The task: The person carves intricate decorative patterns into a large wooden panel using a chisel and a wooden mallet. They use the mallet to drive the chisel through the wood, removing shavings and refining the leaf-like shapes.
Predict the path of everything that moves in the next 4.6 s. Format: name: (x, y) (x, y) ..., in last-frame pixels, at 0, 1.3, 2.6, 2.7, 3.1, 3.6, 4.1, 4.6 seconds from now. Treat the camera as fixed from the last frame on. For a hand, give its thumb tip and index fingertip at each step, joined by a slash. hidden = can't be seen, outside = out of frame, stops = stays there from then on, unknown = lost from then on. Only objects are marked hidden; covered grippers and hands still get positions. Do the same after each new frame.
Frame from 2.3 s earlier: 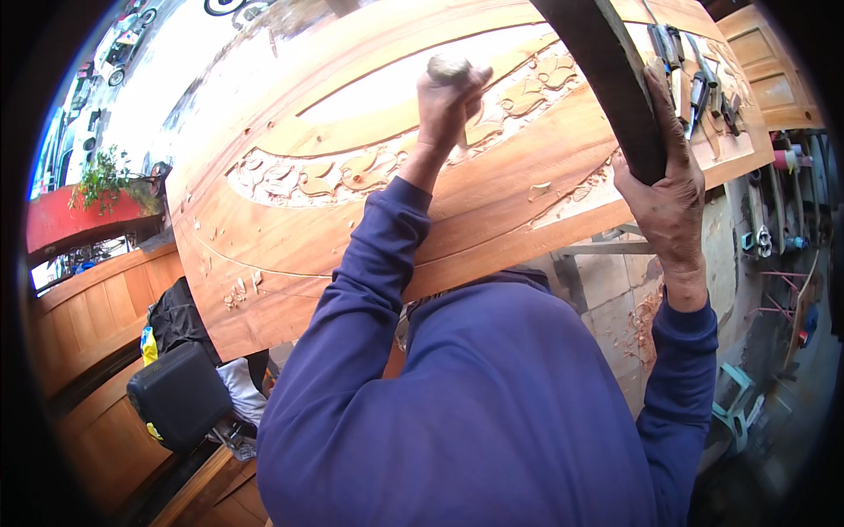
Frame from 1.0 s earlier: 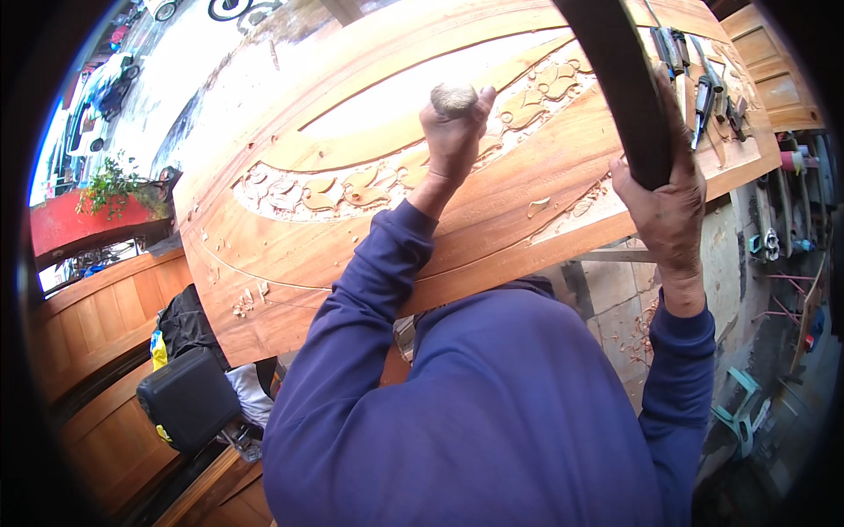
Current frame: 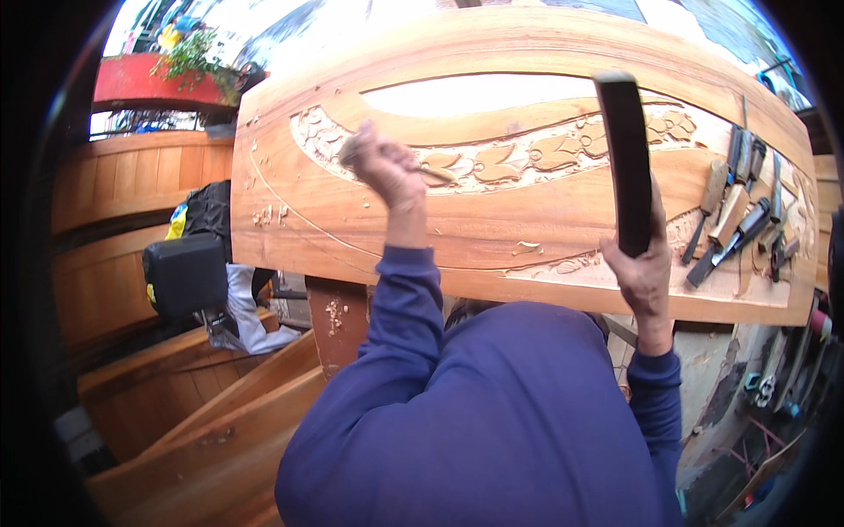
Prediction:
dark wooden block mallet: (626, 161) (653, 218) (488, 114) (492, 100) (578, 97) (774, 151) (561, 82) (526, 121)
wooden-handled carving chisel: (396, 162) (462, 110) (464, 136) (469, 132) (487, 112) (470, 124) (472, 135) (474, 131)
left hand: (374, 130)/(384, 149) (496, 95)/(496, 103) (493, 107)/(493, 117) (493, 113)/(494, 109) (523, 98)/(508, 103) (506, 110)/(489, 120) (507, 135)/(491, 141) (504, 101)/(498, 113)
right hand: (609, 239)/(641, 175) (616, 264)/(642, 238) (570, 152)/(527, 103) (572, 163)/(525, 113) (605, 189)/(623, 116) (704, 128)/(753, 83) (580, 171)/(618, 110) (589, 185)/(574, 126)

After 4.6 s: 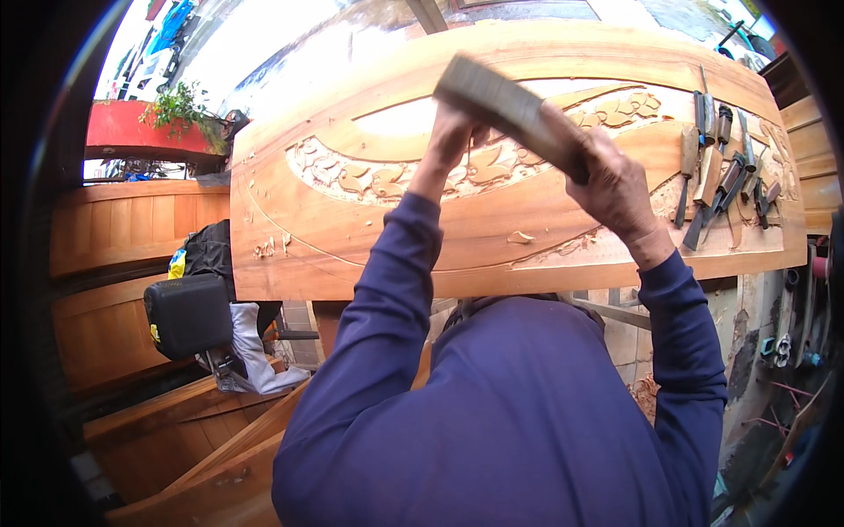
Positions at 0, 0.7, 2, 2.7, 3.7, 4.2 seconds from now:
dark wooden block mallet: (512, 113) (512, 94) (667, 196) (679, 203) (670, 198) (668, 196)
wooden-handled carving chisel: (466, 136) (463, 143) (419, 245) (413, 198) (563, 199) (440, 176)
left hand: (489, 106)/(485, 117) (494, 140)/(488, 140) (404, 209)/(416, 191) (411, 164)/(425, 155) (580, 215)/(564, 175) (460, 155)/(435, 142)
right hand: (575, 164)/(552, 107) (568, 161)/(549, 108) (635, 250)/(647, 224) (643, 242)/(658, 225) (636, 246)/(653, 220) (637, 243)/(647, 228)

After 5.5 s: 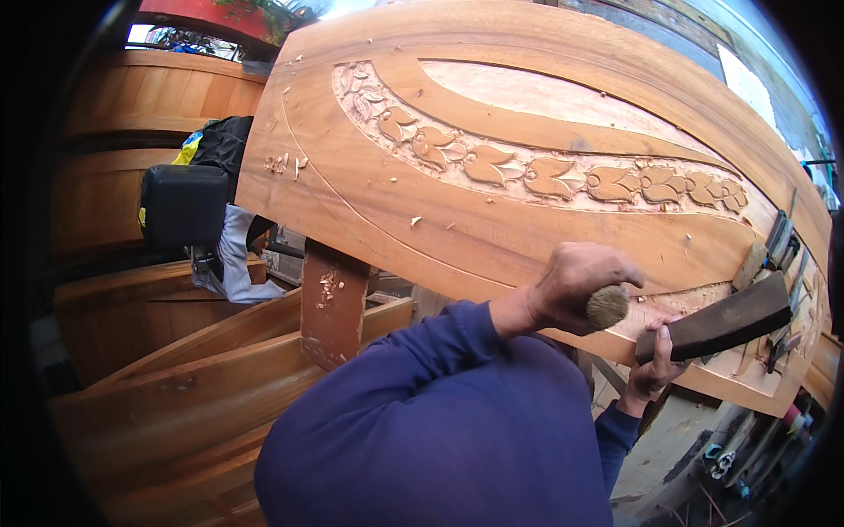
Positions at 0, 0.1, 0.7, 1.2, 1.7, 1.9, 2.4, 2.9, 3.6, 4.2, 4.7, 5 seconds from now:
dark wooden block mallet: (719, 325) (720, 324) (719, 316) (721, 316) (721, 315) (720, 314) (827, 329) (636, 152) hidden hidden (657, 155) (785, 249)
wooden-handled carving chisel: (605, 307) (586, 311) (590, 261) (540, 145) (546, 144) (545, 144) (575, 143) (579, 164) (564, 155) (590, 143) (588, 148) (581, 149)
left hand: (626, 290)/(636, 285) (612, 291)/(620, 288) (629, 261)/(613, 236) (552, 117)/(551, 116) (556, 117)/(557, 113) (554, 114)/(555, 113) (604, 118)/(601, 118) (628, 144)/(622, 132) (604, 134)/(585, 151) (634, 136)/(615, 143) (636, 139)/(630, 143) (628, 132)/(608, 142)

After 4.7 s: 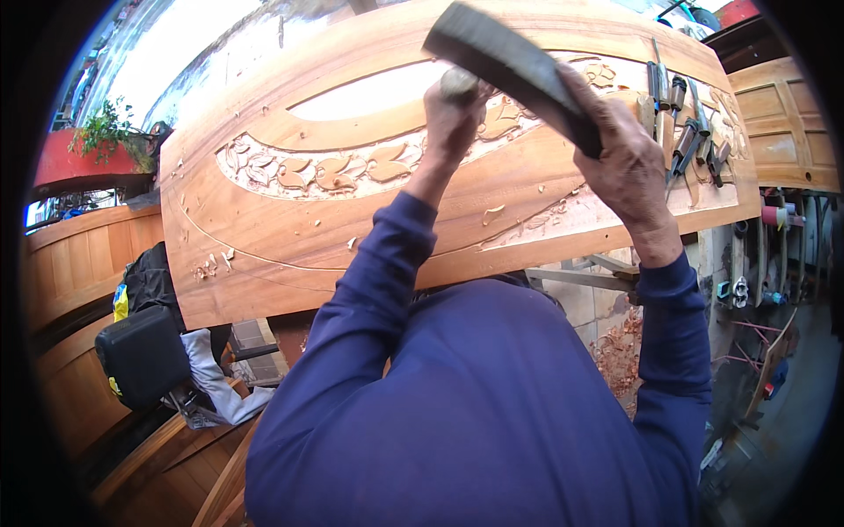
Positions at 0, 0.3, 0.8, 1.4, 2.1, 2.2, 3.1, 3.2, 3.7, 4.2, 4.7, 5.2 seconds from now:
dark wooden block mallet: (514, 71) (650, 71) (504, 74) (636, 68) (492, 75) (498, 75) (712, 45) (678, 26) (569, 90) (591, 145) (587, 142) (575, 82)
wooden-handled carving chisel: (460, 103) (455, 106) (467, 99) (459, 101) (464, 109) (470, 108) (465, 99) (465, 103) (384, 139) (417, 103) (412, 115) (422, 117)
left hand: (493, 74)/(491, 80) (484, 72)/(473, 89) (495, 92)/(492, 94) (494, 77)/(480, 93) (504, 97)/(500, 85) (511, 92)/(509, 84) (500, 84)/(481, 102) (499, 95)/(485, 105) (398, 114)/(407, 133) (439, 90)/(405, 84) (426, 79)/(419, 102) (432, 86)/(428, 108)
right hand: (589, 135)/(567, 69) (628, 129)/(664, 69) (581, 121)/(551, 64) (625, 129)/(656, 63) (577, 133)/(533, 69) (579, 130)/(536, 61) unknown

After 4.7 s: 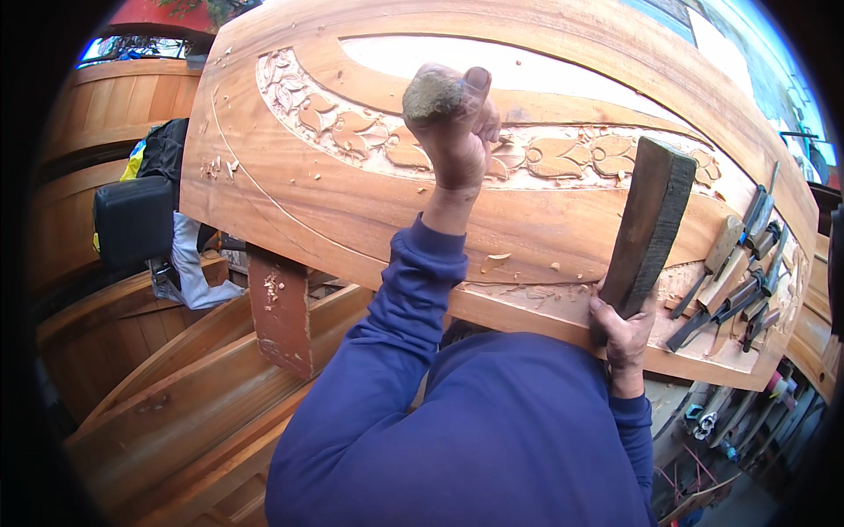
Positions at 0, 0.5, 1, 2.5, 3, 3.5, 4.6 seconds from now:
dark wooden block mallet: (646, 235) (675, 171) (492, 60) (751, 108) (543, 94) (704, 119) (619, 114)
wooden-handled carving chisel: (446, 112) (460, 118) (477, 118) (498, 107) (507, 104) (517, 101) (523, 95)
left hand: (483, 73)/(463, 98) (489, 85)/(474, 109) (521, 106)/(512, 96) (547, 87)/(522, 105) (562, 99)/(551, 115) (561, 76)/(537, 101) (564, 69)/(554, 88)
right hand: (596, 301)/(622, 269) (623, 270)/(666, 210) (628, 145)/(580, 74) (716, 213)/(794, 145) (649, 180)/(621, 105) (683, 224)/(749, 156) (664, 219)/(683, 143)

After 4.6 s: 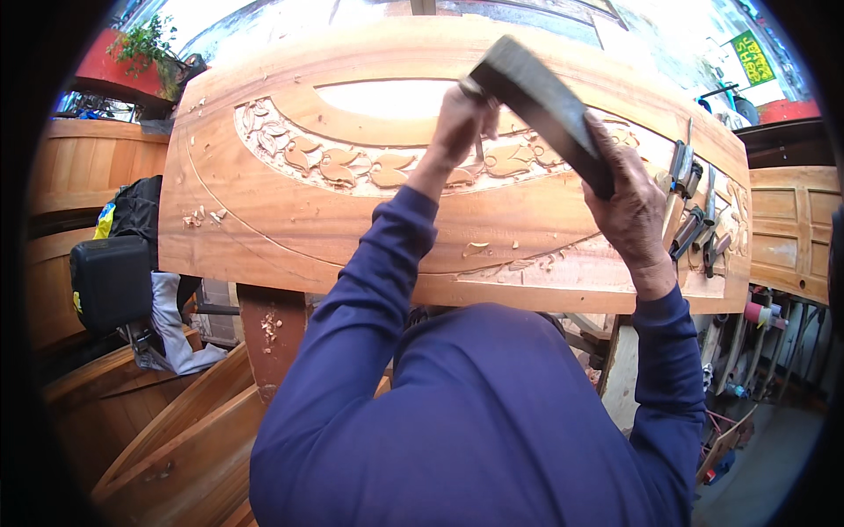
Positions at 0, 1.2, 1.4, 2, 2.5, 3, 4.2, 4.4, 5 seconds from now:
dark wooden block mallet: (547, 112) (625, 223) (578, 258) (586, 249) (592, 266) stops
wooden-handled carving chisel: (476, 116) (327, 74) (328, 153) (391, 218) (446, 297) (449, 284) (598, 389) (621, 362) (702, 266)
left hand: (504, 92)/(498, 106) (339, 57)/(352, 80) (354, 146)/(348, 139) (418, 218)/(425, 160) (440, 306)/(449, 245) (455, 290)/(440, 246) (610, 404)/(632, 358) (628, 388)/(644, 340) (494, 249)/(499, 215)
right hand: (597, 177)/(592, 117) (589, 277)/(639, 247) (553, 311)/(602, 282) (581, 296)/(617, 268) (606, 353)/(645, 348) (600, 374)/(632, 366) (582, 393)/(604, 373) (587, 376)/(588, 364) (685, 276)/(680, 272)

